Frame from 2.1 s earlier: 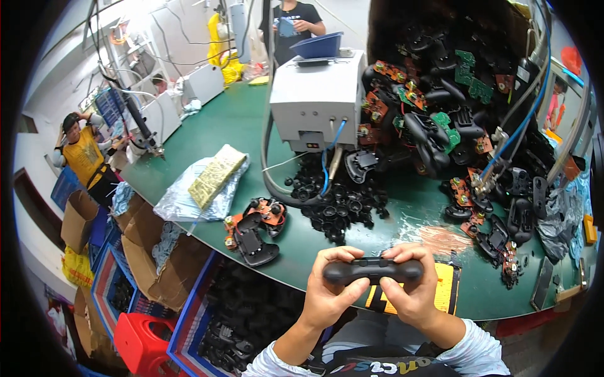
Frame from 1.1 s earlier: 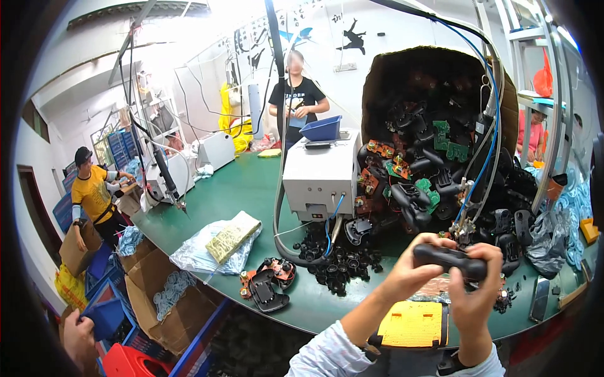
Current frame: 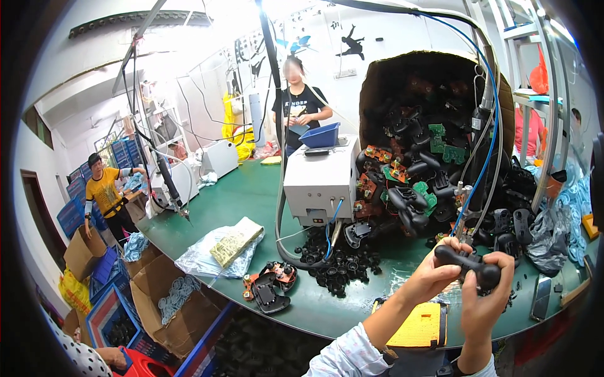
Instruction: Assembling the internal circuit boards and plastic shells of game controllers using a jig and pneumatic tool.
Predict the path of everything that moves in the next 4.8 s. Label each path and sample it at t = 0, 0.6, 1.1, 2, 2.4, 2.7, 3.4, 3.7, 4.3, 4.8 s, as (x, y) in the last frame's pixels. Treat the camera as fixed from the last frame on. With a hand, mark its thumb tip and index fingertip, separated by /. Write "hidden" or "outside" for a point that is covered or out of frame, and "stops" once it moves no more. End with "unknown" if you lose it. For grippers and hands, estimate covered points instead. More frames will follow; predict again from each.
assembled black game controller: (467, 265) (473, 264) (475, 278) (303, 346) hidden hidden hidden hidden hidden hidden
black controller back shell with orange circuit board: (508, 244) (508, 244) (508, 244) (508, 244) (508, 244) (505, 251) (534, 241) (513, 284) (415, 307) (414, 319)
left hand: (454, 270)/(456, 245) (465, 273)/(457, 247) (463, 280)/(469, 259) (296, 361)/(313, 340) (340, 341)/(346, 330) (316, 330)/(321, 326) (394, 327)/(401, 322) (458, 324)/(466, 321) (407, 316)/(408, 312) (412, 331)/(413, 327)
right hand: (473, 278)/(488, 263) (477, 276)/(495, 262) (477, 290)/(496, 278) (413, 360)/(403, 335) (439, 295)/(436, 281) (509, 255)/(522, 251) (544, 248)/(527, 237) (530, 295)/(491, 286) (442, 306)/(441, 287) (412, 307)/(419, 301)

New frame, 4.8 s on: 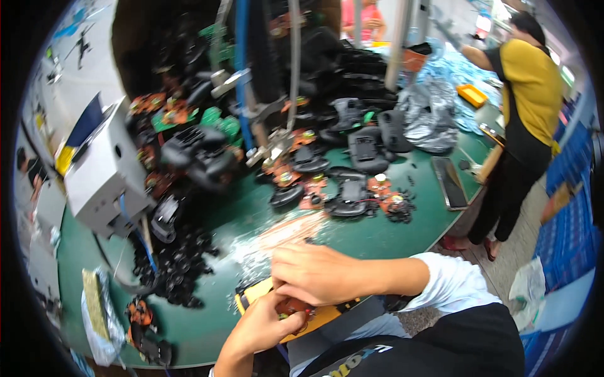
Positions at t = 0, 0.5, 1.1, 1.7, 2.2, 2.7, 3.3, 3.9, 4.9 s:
black controller back shell with orange circuit board: (294, 308) (302, 288) (298, 287) (289, 293) (290, 293) (294, 290) (284, 291) (291, 284) (297, 286)
small black plastic button: hidden hidden (355, 282) (319, 300) (321, 298) (319, 298) hidden hidden hidden
left hand: (306, 314)/(304, 303) (282, 307)/(286, 303) (294, 309)/(295, 298) (298, 305)/(300, 293) (300, 306)/(302, 292) (309, 309)/(307, 301) (293, 296)/(294, 301) (314, 330)/(292, 319) (296, 317)/(294, 310)
right hand: (281, 295)/(285, 282) (421, 168)/(422, 165) (363, 280)/(355, 279) (326, 301)/(321, 294) (328, 300)/(323, 291) (330, 299)/(327, 295) (310, 306)/(279, 264) (311, 261)/(305, 243) (322, 264)/(319, 247)

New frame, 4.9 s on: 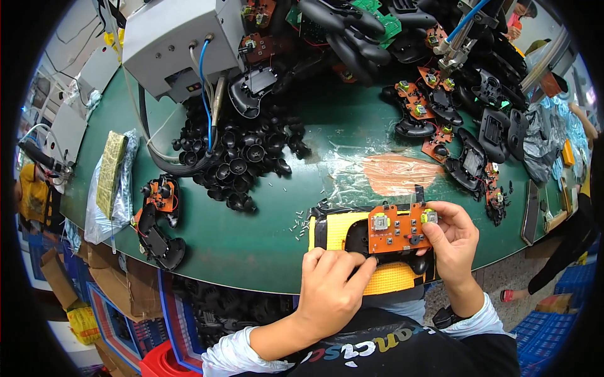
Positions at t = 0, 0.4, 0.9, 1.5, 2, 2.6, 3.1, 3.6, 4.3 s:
black controller back shell with orange circuit board: (392, 238) (388, 242) (386, 245) (383, 249) stops
black thumbstick cap: hidden hidden hidden hidden hidden (262, 200) (366, 188) (475, 220) (463, 208)
left hand: (363, 271)/(370, 263) (353, 280)/(362, 269) (362, 284)/(369, 264) (355, 286)/(367, 267) (370, 289)/(360, 266) (269, 269)/(256, 262) (250, 264)/(232, 251) (214, 221)/(152, 201) (235, 311)/(215, 297)
right hand: (424, 225)/(428, 203) (414, 238)/(419, 217) (409, 238)/(411, 220) (404, 258)/(395, 243) (413, 238)/(398, 222) (275, 198)/(263, 199) (379, 188)/(365, 185) (470, 228)/(475, 219) (467, 205)/(469, 201)

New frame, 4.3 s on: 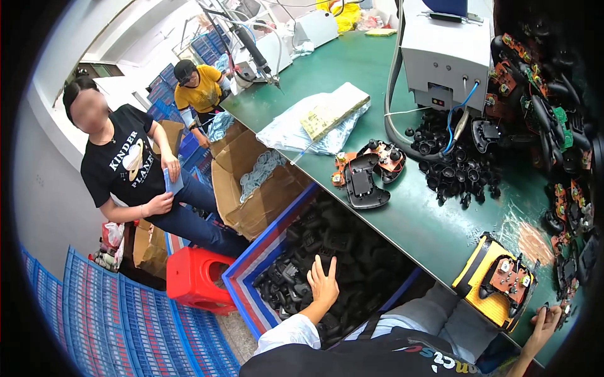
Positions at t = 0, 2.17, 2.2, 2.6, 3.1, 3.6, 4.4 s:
black thumbstick cap: (542, 312) (522, 290) stops
black thumbstick cap: hidden (472, 230) (476, 237) (501, 260) (503, 266) (503, 270) hidden
left hand: (333, 278)/(333, 256) (461, 236)/(470, 227) (466, 242)/(475, 234) (489, 273)/(501, 257) (494, 281)/(503, 264) (495, 284)/(504, 269) (495, 291)/(509, 274)
right hand: (546, 310)/(548, 308) (522, 298)/(531, 288) (521, 297)/(531, 286) (519, 298)/(525, 285) stops

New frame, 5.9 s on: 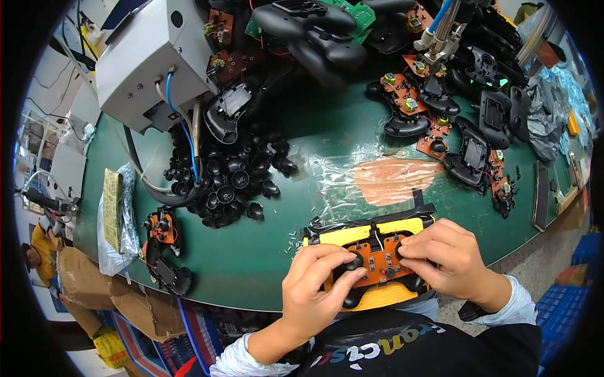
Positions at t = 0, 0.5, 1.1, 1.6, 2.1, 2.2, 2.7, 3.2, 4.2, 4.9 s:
black controller front shell: (482, 70) (482, 70) (482, 70) (482, 70) (495, 76) (524, 77) (464, 258) (426, 253) (383, 268) (384, 260)
left hand: (357, 272)/(348, 256) (360, 276)/(355, 259) (360, 275)/(355, 256) (350, 276)/(346, 249) (318, 275)/(311, 264) (290, 273)/(289, 263) (420, 273)/(411, 225) (319, 291)/(296, 251) (372, 295)/(334, 245) (368, 289)/(345, 245)
right hand: (405, 261)/(407, 251) (404, 264)/(405, 253) (406, 264)/(407, 253) (394, 271)/(392, 250) (482, 82)/(487, 77) (524, 90)/(524, 84) (458, 282)/(517, 202) (432, 271)/(450, 217) (396, 291)/(387, 245) (396, 290)/(387, 245)

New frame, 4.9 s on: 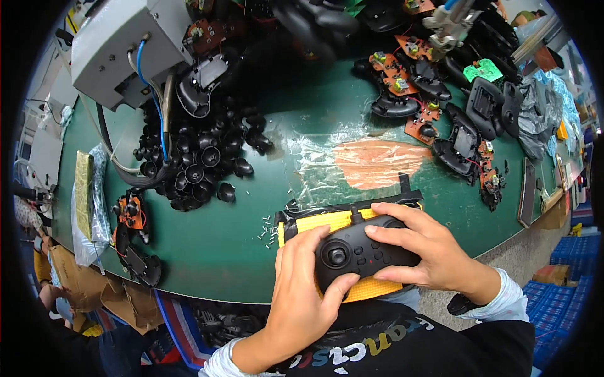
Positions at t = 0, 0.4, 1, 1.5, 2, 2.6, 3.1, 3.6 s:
black controller back shell with orange circuit board: (368, 258) (383, 300) (379, 309) (388, 301) (360, 284) (363, 267) (370, 258) (360, 252)
black controller front shell: (366, 251) (393, 312) (388, 338) (407, 319) (377, 329) (379, 323) (382, 281) (353, 275)
pneumatic screwdriver with blue hose: (455, 19) (455, 19) (455, 19) (455, 19) (455, 19) (455, 19) (455, 19) (555, 263)
left hand: (349, 281)/(324, 233) (370, 314)/(364, 278) (374, 313)/(374, 289) (367, 308)/(363, 284) (346, 310)/(334, 287) (345, 293)/(340, 273) (359, 304)/(382, 278) (347, 278)/(390, 254)
right hand: (379, 282)/(370, 234) (390, 303)/(395, 272) (381, 313)/(388, 293) (397, 319)/(408, 250) (382, 296)/(379, 267) (389, 275)/(398, 251) (496, 177)/(520, 140) unknown

